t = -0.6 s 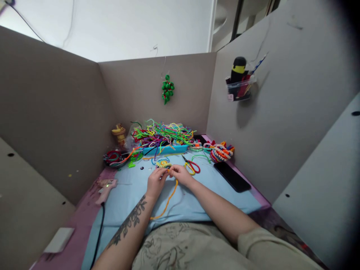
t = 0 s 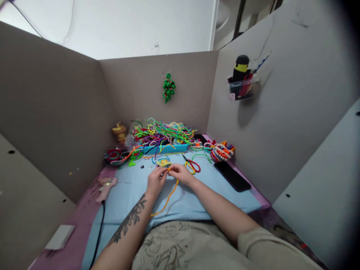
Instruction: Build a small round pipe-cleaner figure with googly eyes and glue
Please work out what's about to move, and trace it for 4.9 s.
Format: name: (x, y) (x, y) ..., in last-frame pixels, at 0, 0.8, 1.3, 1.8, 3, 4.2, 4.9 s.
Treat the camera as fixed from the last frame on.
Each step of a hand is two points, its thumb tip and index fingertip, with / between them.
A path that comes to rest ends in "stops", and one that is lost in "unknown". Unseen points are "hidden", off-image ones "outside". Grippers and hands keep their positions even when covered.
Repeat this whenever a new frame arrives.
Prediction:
orange pipe cleaner: (170, 194) (171, 194) (169, 194) (164, 195) (169, 195) (153, 180) (155, 179)

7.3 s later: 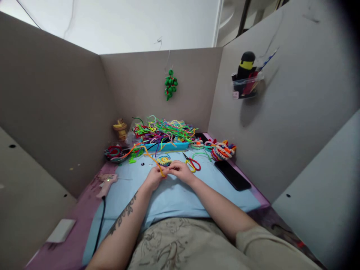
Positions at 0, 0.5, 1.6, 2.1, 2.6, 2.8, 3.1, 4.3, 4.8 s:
orange pipe cleaner: (158, 165) (155, 165) (160, 187) (160, 173) (173, 181) (181, 189) (185, 188) (171, 186) (173, 193)
left hand: (169, 170)/(167, 174) (169, 169)/(168, 171) (167, 169)/(168, 172) (171, 171)/(171, 175) (171, 173)/(172, 172) (171, 172)/(172, 172) (171, 172)/(172, 172) (170, 168)/(168, 164) (168, 167)/(169, 165)

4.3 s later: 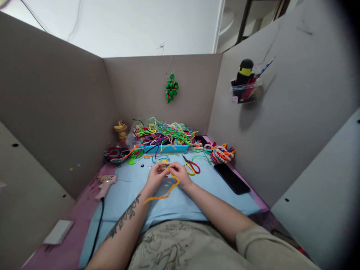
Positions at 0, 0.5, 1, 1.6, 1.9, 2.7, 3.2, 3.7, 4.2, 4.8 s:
orange pipe cleaner: (171, 188) (172, 196) (179, 195) (186, 192) (182, 192) (184, 190) (184, 192) (185, 191) (186, 192) (182, 190)
left hand: (170, 170)/(169, 166) (168, 169)/(169, 167) (168, 171)/(171, 166) (166, 168)/(167, 167) (168, 168)/(170, 167) (168, 168)/(168, 165) (167, 170)/(170, 168) (165, 167)/(169, 167) stops

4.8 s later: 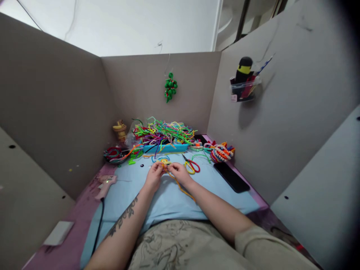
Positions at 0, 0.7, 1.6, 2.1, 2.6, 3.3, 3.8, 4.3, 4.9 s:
orange pipe cleaner: (181, 189) (177, 189) (181, 187) (181, 181) (172, 159) (176, 156) (171, 157) (170, 157) (168, 166)
left hand: (163, 165)/(163, 165) (169, 170)/(165, 166) (168, 169)/(167, 167) (167, 168)/(167, 166) (169, 172)/(168, 169) (169, 169)/(171, 172) (170, 172)/(171, 174) (168, 171)/(168, 169) (167, 171)/(170, 168)

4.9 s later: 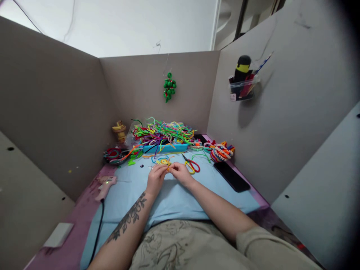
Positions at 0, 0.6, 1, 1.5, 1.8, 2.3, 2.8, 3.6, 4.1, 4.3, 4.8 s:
orange pipe cleaner: (168, 167) (166, 166) (163, 166) (161, 170) (162, 177) (162, 181) (160, 176) (157, 177) (161, 176) (161, 176) (165, 173)
left hand: (167, 171)/(170, 168) (166, 167)/(167, 166) (162, 165)/(162, 165) (158, 173)/(159, 170) (159, 180)/(162, 180) (158, 183)/(161, 183) (155, 172)/(157, 172) (154, 177)/(156, 174) (158, 179)/(161, 177) (158, 179)/(161, 177) (156, 177)/(159, 175)
right hand: (168, 169)/(169, 171) (168, 169)/(168, 167) (167, 171)/(165, 171) (165, 171)/(162, 172) (165, 176)/(163, 178) (166, 177)/(164, 178) (165, 173)/(163, 174) (162, 177)/(161, 178) (162, 177)/(161, 177) (161, 177)/(161, 177) (188, 165)/(191, 164)

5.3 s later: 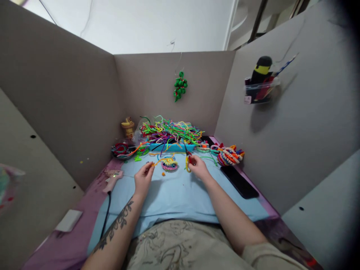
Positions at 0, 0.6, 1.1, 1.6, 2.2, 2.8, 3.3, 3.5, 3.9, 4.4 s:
orange pipe cleaner: (161, 160) (155, 159) (159, 157) (147, 152) (140, 156) (145, 165) stops
red and yellow scissors: (188, 158) (167, 178) (167, 179) (155, 172) (149, 167) (184, 158) (198, 165) stops
small orange pipe-cleaner coil: hidden hidden hidden hidden hidden (137, 157) (167, 169) (171, 174) stops
left hand: (153, 168)/(153, 163) (151, 169)/(150, 165) (154, 170)/(154, 166) (142, 161)/(141, 159) (138, 158)/(138, 157) (137, 159)/(138, 157) (168, 169)/(167, 163) (171, 172)/(170, 165) (170, 173)/(169, 180) (171, 173)/(171, 178)
right hand: (187, 163)/(187, 160) (164, 186)/(170, 180) (163, 186)/(168, 183) (152, 177)/(157, 177) (144, 173)/(151, 173) (180, 161)/(186, 161) (172, 170)/(169, 165) (170, 173)/(167, 170) (170, 175)/(167, 172) (169, 176)/(170, 176)

